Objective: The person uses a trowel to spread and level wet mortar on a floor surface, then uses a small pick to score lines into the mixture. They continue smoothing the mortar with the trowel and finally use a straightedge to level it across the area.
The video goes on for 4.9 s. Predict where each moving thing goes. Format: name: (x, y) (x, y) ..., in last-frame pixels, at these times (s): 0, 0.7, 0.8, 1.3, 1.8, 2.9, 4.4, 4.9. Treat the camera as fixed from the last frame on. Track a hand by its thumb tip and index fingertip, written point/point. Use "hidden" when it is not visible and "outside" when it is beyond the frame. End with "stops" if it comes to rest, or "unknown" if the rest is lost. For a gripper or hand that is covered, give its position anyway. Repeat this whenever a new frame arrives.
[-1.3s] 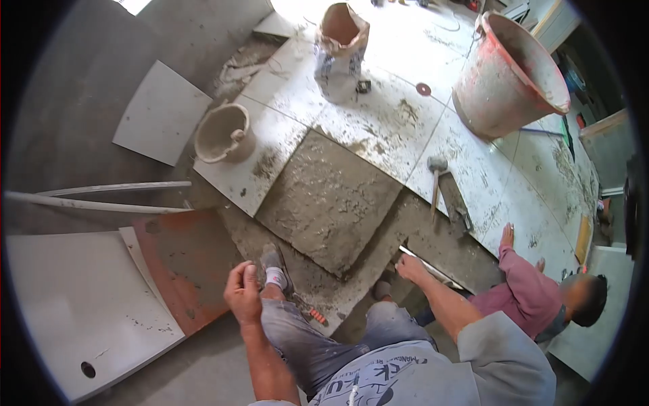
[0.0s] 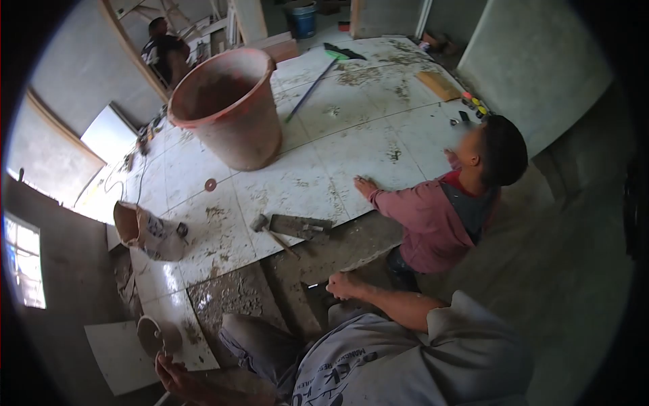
left hand: (160, 359)/(161, 353) (164, 279)/(170, 284) (146, 273)/(153, 278) (151, 256)/(156, 262) (165, 106)/(169, 117) (306, 3)/(305, 7) (417, 36)/(415, 38) (420, 31)/(419, 34)
right hand: (329, 287)/(334, 292) (268, 231)/(274, 235) (248, 218)/(255, 223) (234, 152)/(239, 158) (304, 60)/(305, 66) (407, 44)/(409, 48) (429, 52)/(432, 55) (424, 53)/(425, 54)

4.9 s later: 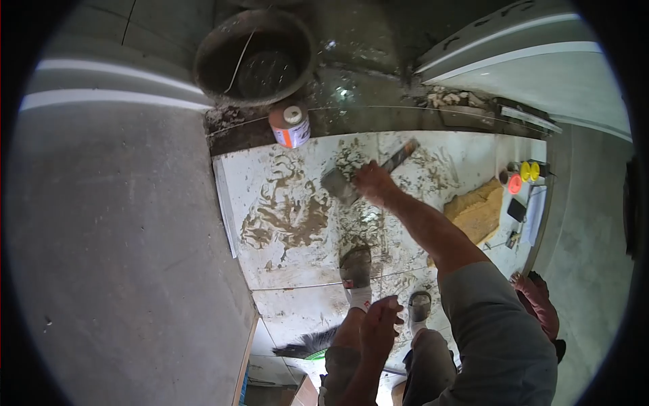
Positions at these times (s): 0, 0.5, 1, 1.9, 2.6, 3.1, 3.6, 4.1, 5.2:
small metal hatchet: (367, 178) (479, 372) outside outside outside outside outside (491, 400) (510, 363)
left hand: (392, 303)/(395, 300) (282, 340)/(285, 331) outside outside outside outside (532, 381)/(531, 378) (550, 363)/(549, 360) (530, 348)/(529, 345)
right hand: (369, 193)/(362, 181) (468, 384)/(467, 376) outside outside outside outside outside (492, 400)/(491, 401) (514, 359)/(515, 358)

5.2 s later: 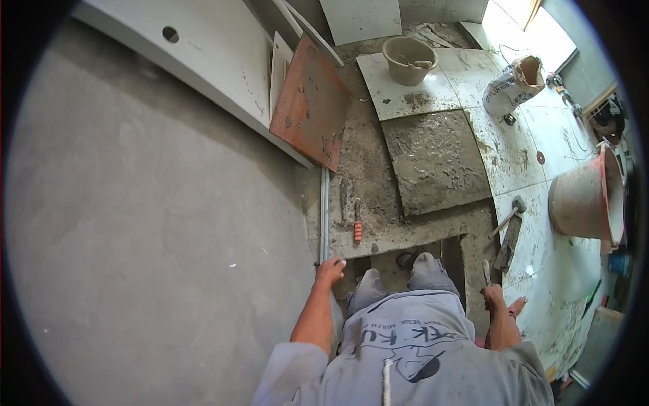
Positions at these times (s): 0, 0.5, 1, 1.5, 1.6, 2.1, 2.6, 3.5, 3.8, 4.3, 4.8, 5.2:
small metal hatchet: (488, 278) (438, 344) (448, 321) (471, 307) (467, 311) (462, 306) (471, 254) (456, 218) (443, 211) (448, 209) (455, 209) (451, 202)
left hand: (342, 261)/(338, 258) (325, 249)/(320, 245) (335, 222)/(332, 222) (318, 227)/(316, 228) (308, 231)/(306, 233) (308, 202)/(307, 210) (410, 151)/(406, 154) (438, 188)/(436, 184) (437, 192)/(435, 188) (437, 191)/(435, 187) stops
right hand: (482, 291)/(483, 296) (428, 352)/(429, 355) (441, 330)/(441, 334) (468, 315)/(467, 318) (460, 321)/(460, 323) (455, 318)/(456, 320) (459, 262)/(456, 267) (446, 209)/(441, 213) (434, 211)/(430, 216) (437, 206)/(432, 212) (442, 201)/(437, 206) (438, 200)/(434, 204)

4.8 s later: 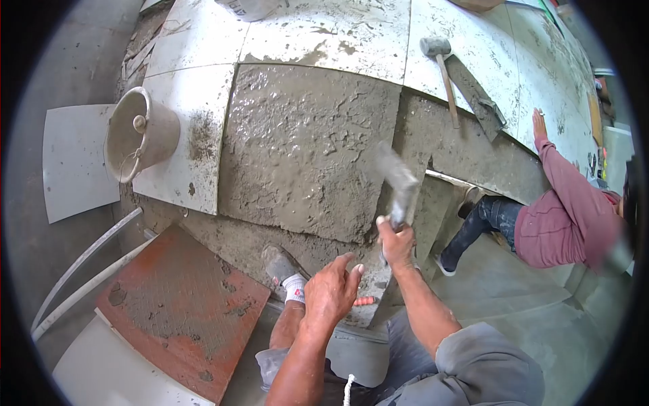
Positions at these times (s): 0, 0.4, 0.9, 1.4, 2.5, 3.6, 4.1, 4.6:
small metal hatchet: (401, 200) (385, 193) (409, 194) (405, 195) (354, 202) (382, 199) (369, 203) (373, 203)
left hand: (363, 267)/(351, 255) (359, 270)/(347, 258) (353, 266)/(342, 254) (351, 263)/(339, 252) (342, 257)/(331, 246) (346, 253)/(335, 244) stops
right hand: (377, 219)/(379, 229) (371, 221)/(373, 228) (376, 213)/(376, 224) (372, 210)/(370, 222) (350, 224)/(357, 232) (362, 216)/(361, 226) (358, 219)/(359, 228) (364, 221)/(365, 231)

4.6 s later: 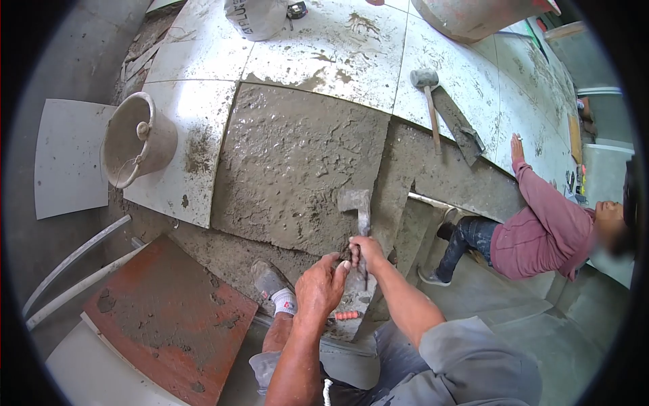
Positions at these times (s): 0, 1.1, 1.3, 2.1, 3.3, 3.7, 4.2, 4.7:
small metal hatchet: (362, 222) (257, 217) (248, 212) (255, 206) (236, 192) (241, 198) (243, 210) (243, 220)
left hand: (346, 267)/(334, 258) (252, 268)/(245, 259) (239, 272)/(231, 263) (229, 276)/(223, 267) (216, 276)/(211, 267) (213, 277)/(210, 269) (221, 281)/(218, 273) (221, 289)/(216, 281)
right hand: (353, 239)/(354, 248) (266, 235)/(274, 234) (258, 237)/(267, 238) (262, 229)/(274, 232) (243, 207)/(252, 213) (248, 221)/(259, 222) (253, 228)/(265, 230) (261, 236)/(268, 232)

